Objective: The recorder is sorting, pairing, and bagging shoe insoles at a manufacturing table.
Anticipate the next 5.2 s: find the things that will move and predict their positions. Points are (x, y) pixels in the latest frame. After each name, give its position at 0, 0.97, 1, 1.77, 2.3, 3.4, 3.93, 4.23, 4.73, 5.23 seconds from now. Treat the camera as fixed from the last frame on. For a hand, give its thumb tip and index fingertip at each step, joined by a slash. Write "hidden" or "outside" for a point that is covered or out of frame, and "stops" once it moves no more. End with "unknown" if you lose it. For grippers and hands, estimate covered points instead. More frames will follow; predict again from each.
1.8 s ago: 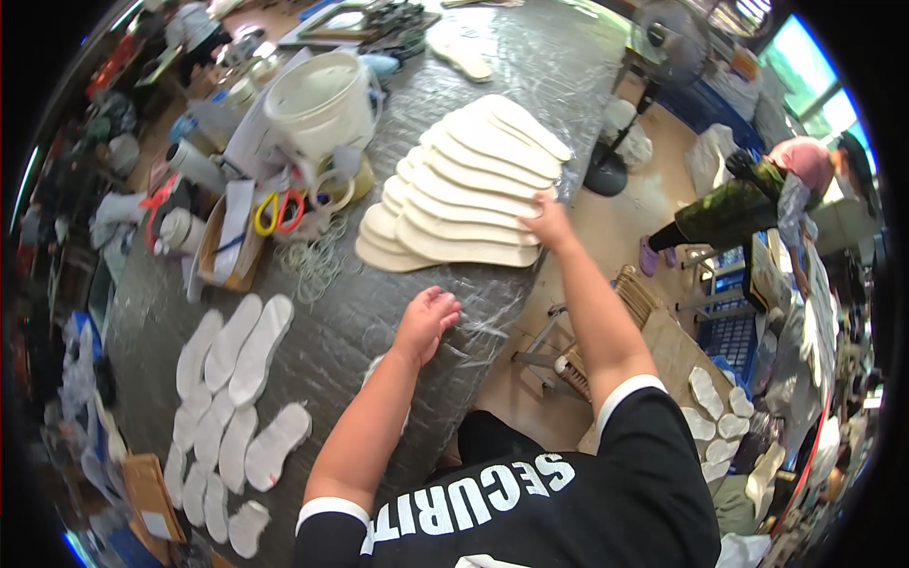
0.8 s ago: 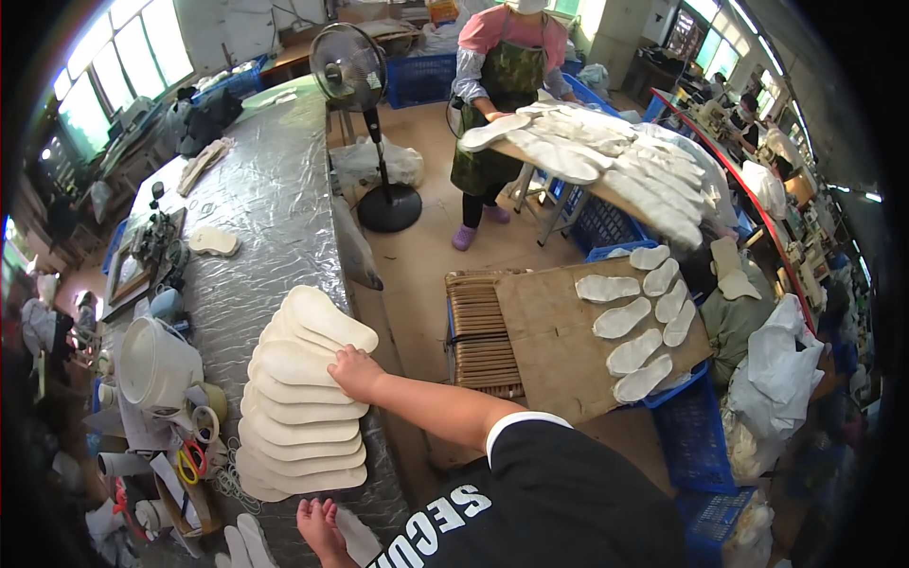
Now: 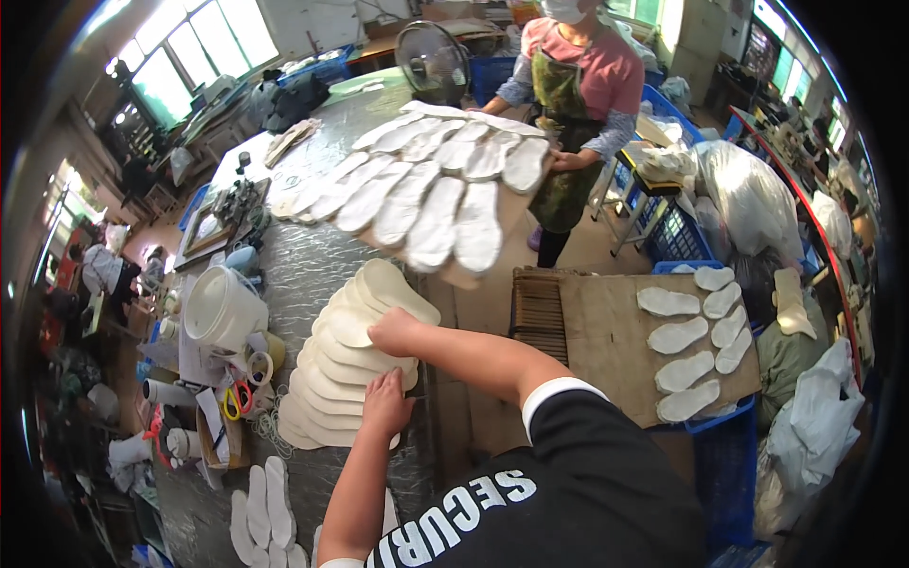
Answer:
cream insole marked 47: (358, 329) (298, 536) (300, 549) outside outside outside outside outside hidden hidden
white fleece insole liner: (388, 514) (388, 514) (388, 514) outside outside hidden hidden hidden hidden hidden
left hand: (409, 402)/(396, 372) (290, 543)/(302, 516) (294, 558)/(301, 532) outside outside outside outside outside unknown
right hand: (378, 339)/(382, 338) (410, 531)/(385, 528) (415, 534)/(393, 535) outside (428, 562)/(414, 559) (420, 559)/(413, 562) (423, 565)/(412, 562) (435, 554)/(420, 548) (651, 384)/(660, 370) (671, 354)/(681, 344)

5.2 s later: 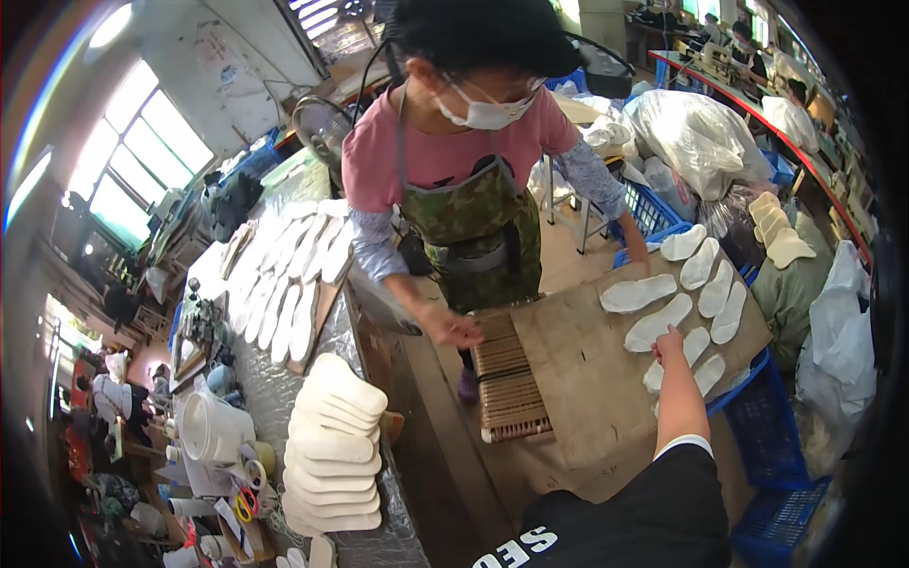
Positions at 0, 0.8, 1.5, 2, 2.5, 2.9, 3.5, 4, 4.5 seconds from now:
right hand: (659, 340)/(669, 323) (653, 376)/(649, 379) (615, 427)/(620, 428) (621, 422)/(623, 427) (576, 454)/(589, 445) outside outside outside outside

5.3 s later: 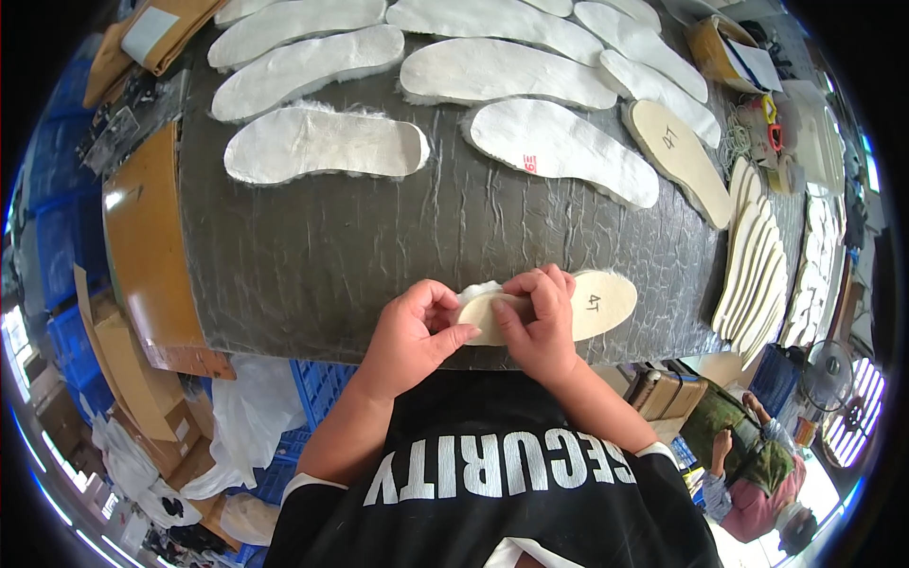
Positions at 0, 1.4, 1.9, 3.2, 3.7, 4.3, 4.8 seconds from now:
cream insole marked 47: (547, 310) (519, 309) (523, 306) (512, 291) (236, 276) stops
white fleece insole liner: (480, 291) hidden (524, 327) hidden hidden hidden hidden
white fleece insole liner: (327, 145) (327, 145) (327, 145) (327, 145) (320, 142) (509, 305) (576, 345)
cream insole marked 47: (771, 302) (771, 302) (771, 302) (771, 302) (771, 302) (771, 302) (754, 333)
fanned stack of cream insoles: (751, 260) (751, 260) (751, 260) (751, 260) (751, 260) (751, 260) (718, 252)
left hand: (464, 329)/(457, 311) (484, 299)/(482, 280) (467, 318)/(494, 286) (483, 327)/(492, 278) (278, 198)/(253, 179) (470, 263)/(484, 254) (654, 300)/(654, 279)
right hand: (499, 308)/(507, 290) (524, 324)/(523, 280) (575, 340)/(560, 300) (517, 336)/(546, 265) (420, 148)/(439, 122) (460, 322)/(462, 315) (726, 357)/(726, 365)

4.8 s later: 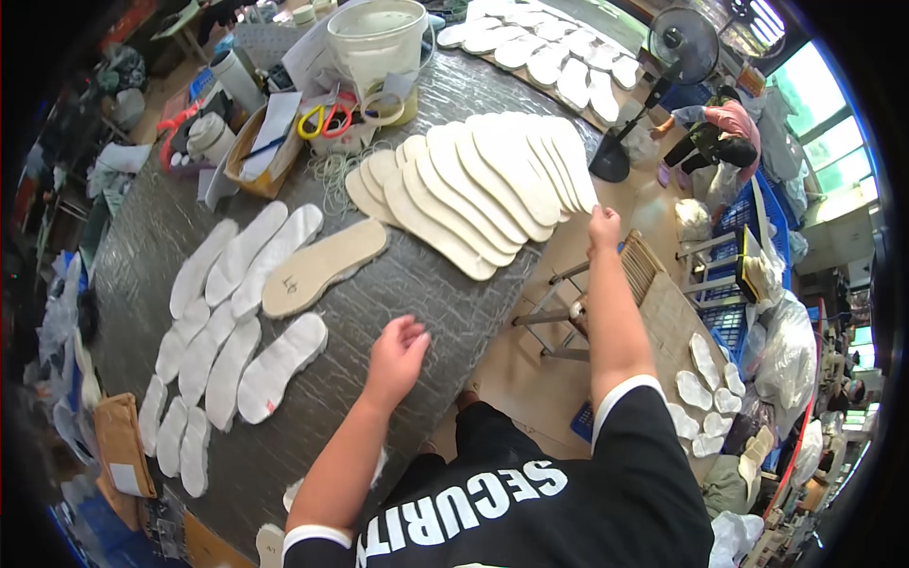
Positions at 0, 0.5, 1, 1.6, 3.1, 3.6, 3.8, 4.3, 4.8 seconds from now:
white fleece insole liner: (295, 496) (295, 496) (295, 496) (295, 496) hidden hidden hidden hidden (312, 478)
cream insole marked 47: (574, 163) (550, 251) (542, 271) (490, 303) (347, 479) (349, 477) (349, 476) (333, 482) (303, 488)
fanned stack of cream insoles: (476, 185) (442, 242) (434, 249) (419, 255) stops
left hand: (423, 338)/(414, 323) (355, 306)/(346, 277) (512, 346)/(495, 307) (460, 316)/(514, 278) (354, 521)/(322, 485) (356, 519)/(327, 483) (354, 517)/(327, 482) (359, 515)/(330, 480) (303, 521)/(290, 504)
right hand: (590, 208)/(603, 207) (540, 306)/(543, 303) (518, 322)/(520, 323) (505, 361)/(489, 337) (397, 454)/(379, 443) (395, 453)/(378, 444) (395, 454)/(379, 445) (381, 493)/(346, 450) (366, 501)/(326, 469)

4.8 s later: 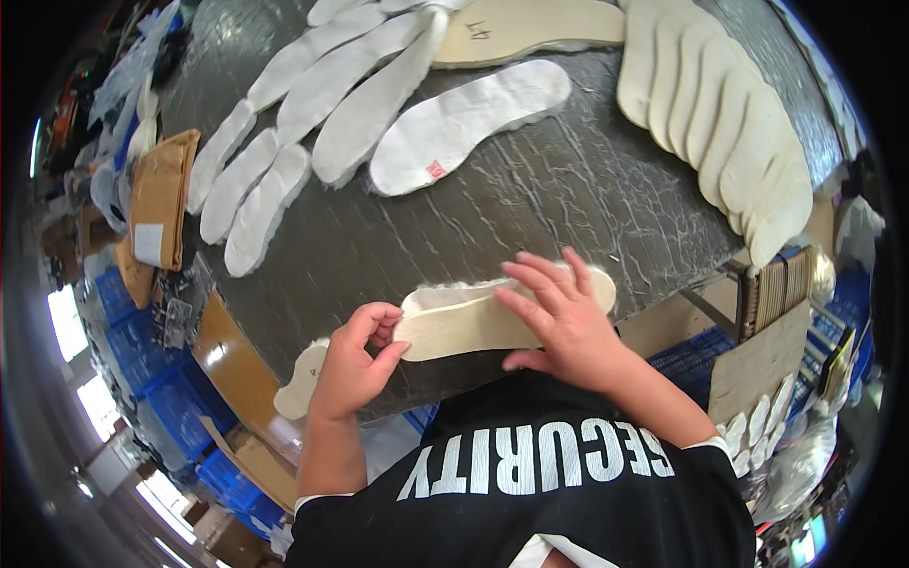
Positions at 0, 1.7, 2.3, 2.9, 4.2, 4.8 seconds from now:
white fleece insole liner: (454, 294) (430, 296) hidden hidden (561, 387) (566, 400)
cream insole marked 47: (497, 317) (507, 306) (515, 294) (508, 301) (530, 336) (550, 364)
left hand: (401, 348)/(396, 318) (438, 313)/(443, 315) (410, 307)/(403, 296) (435, 288)/(432, 274) (506, 357)/(510, 347) (519, 359)/(514, 365)
right hand: (515, 356)/(499, 291) (490, 291)/(484, 281) (525, 302)/(513, 262) (511, 299)/(504, 270) (517, 316)/(495, 317) (518, 332)/(503, 345)

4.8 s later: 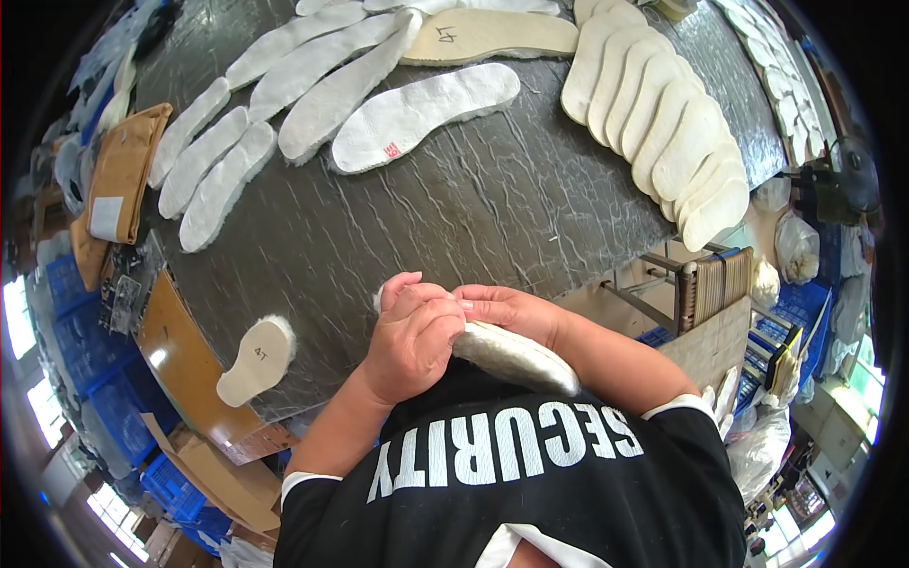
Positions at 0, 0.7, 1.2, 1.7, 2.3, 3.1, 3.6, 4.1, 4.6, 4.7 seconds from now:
white fleece insole liner: (508, 358) (492, 367) (475, 361) (478, 322) (483, 257) (497, 300) (521, 304) (545, 309) (571, 314) (575, 312)
cream insole marked 47: (490, 332) (473, 343) (470, 345) (471, 333) (494, 243) (504, 289) (506, 305) (550, 279) (582, 302) (586, 300)
left hand: (460, 326)/(455, 331) (455, 352)/(443, 344) (449, 358)/(449, 349) (459, 332)/(460, 328) (404, 262)/(392, 260) (465, 306)/(464, 309) (467, 295)/(470, 303) (517, 343)/(494, 259) (556, 332)/(559, 284) (558, 329)/(566, 288)
right hand: (458, 303)/(444, 317) (499, 361)/(488, 355) (500, 367)/(484, 357) (481, 353)/(485, 331) (540, 273)/(536, 265) (523, 302)/(527, 295) (507, 322)/(517, 300) (545, 300)/(555, 287) (585, 315)/(599, 309) (587, 314)/(602, 308)

